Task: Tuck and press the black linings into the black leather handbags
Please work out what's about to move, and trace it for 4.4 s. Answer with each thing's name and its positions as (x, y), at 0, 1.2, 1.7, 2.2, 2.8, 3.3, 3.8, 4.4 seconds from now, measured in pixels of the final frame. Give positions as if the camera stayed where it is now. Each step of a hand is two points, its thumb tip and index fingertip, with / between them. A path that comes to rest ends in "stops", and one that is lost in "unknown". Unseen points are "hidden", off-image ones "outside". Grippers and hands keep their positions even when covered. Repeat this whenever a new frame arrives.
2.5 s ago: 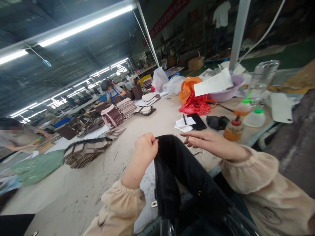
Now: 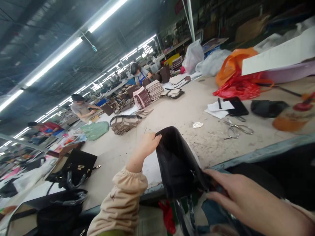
black leather handbag with black lining: (181, 172) (186, 160) (184, 159) (185, 159) (191, 156) (194, 159) stops
left hand: (161, 135)/(158, 143) (170, 134)/(166, 140) (169, 134)/(164, 141) (170, 132)/(165, 139) (171, 128)/(173, 126) (171, 127)/(173, 128) (173, 131)/(176, 134) (172, 130)/(174, 132)
right hand: (212, 191)/(202, 172) (174, 127)/(175, 129) (171, 126)/(173, 127) (172, 125)/(174, 127) (181, 125)/(173, 116) (182, 126)/(174, 119) (184, 126)/(175, 124) (182, 125)/(177, 126)

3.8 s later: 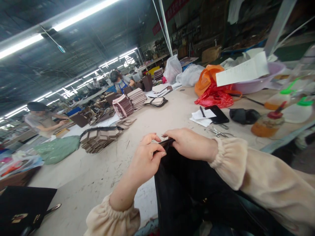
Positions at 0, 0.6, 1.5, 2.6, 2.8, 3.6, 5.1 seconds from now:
left hand: (162, 151)/(166, 155) (161, 149)/(163, 152) (158, 148)/(159, 152) stops
right hand: (174, 142)/(162, 140) (172, 142)/(165, 143) (166, 144)/(162, 145) (168, 142)/(166, 143) (173, 141)/(165, 135) (173, 140)/(168, 143) (167, 139)/(169, 140)

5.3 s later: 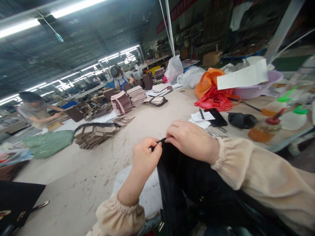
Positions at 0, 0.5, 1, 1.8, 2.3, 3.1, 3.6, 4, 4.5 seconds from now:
left hand: (159, 145)/(160, 150) (160, 144)/(161, 150) (160, 145)/(160, 151) (159, 144)/(160, 149) (158, 144)/(159, 149) (158, 146)/(159, 147) (157, 143)/(157, 149) (159, 144)/(155, 153) (158, 144)/(152, 152)
right hand: (167, 140)/(171, 140) (171, 141)/(170, 138) (170, 140)/(169, 141) (173, 143)/(166, 138) (164, 141)/(164, 140) (164, 140)/(168, 141) (164, 140)/(167, 140) (168, 142)/(169, 143) (166, 141)/(171, 142)

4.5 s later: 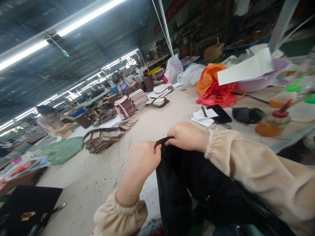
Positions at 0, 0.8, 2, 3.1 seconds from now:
black leather handbag with black lining: (196, 191) (195, 191) (192, 196) (192, 194)
right hand: (166, 142)/(172, 143) (163, 140)/(169, 142) (161, 140)/(166, 139) (208, 164)/(201, 171)

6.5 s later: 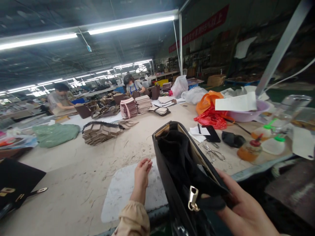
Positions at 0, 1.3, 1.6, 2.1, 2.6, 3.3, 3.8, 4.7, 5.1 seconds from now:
black leather handbag with black lining: (187, 180) (181, 177) (178, 177) (176, 176) (176, 176) (176, 174) (175, 173) stops
left hand: (145, 159)/(147, 158) (152, 179)/(158, 165) (155, 177)/(157, 162) (157, 171)/(159, 162) (157, 171)/(159, 162) (156, 169)/(158, 163) (155, 165)/(156, 167) (154, 163)/(155, 162) (155, 162)/(156, 158)
right hand: (206, 196)/(203, 168) (169, 176)/(165, 166) (165, 163)/(165, 166) (161, 166)/(154, 166) (159, 167)/(158, 169) (155, 161)/(159, 164) (161, 160)/(163, 160) (160, 151)/(166, 154) (160, 151)/(166, 154)

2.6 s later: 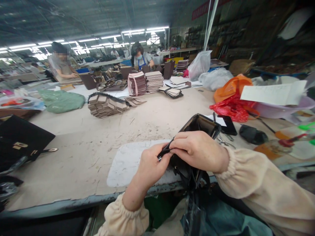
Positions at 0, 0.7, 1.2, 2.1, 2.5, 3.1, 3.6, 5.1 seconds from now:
black leather handbag with black lining: (193, 163) (192, 160) (190, 158) (189, 156) stops
left hand: (169, 154)/(172, 144) (168, 151)/(170, 145) (168, 147)/(168, 149) (167, 145)/(167, 144) (168, 144)/(169, 140) (168, 143)/(168, 144) (168, 139)/(167, 144) (172, 135)/(166, 143)
right hand: (174, 149)/(171, 151) (169, 143)/(172, 147) (177, 143)/(177, 143) (176, 133)/(181, 138) (176, 133)/(181, 138) (176, 132)/(180, 137) (183, 132)/(183, 135) (182, 127)/(183, 131)

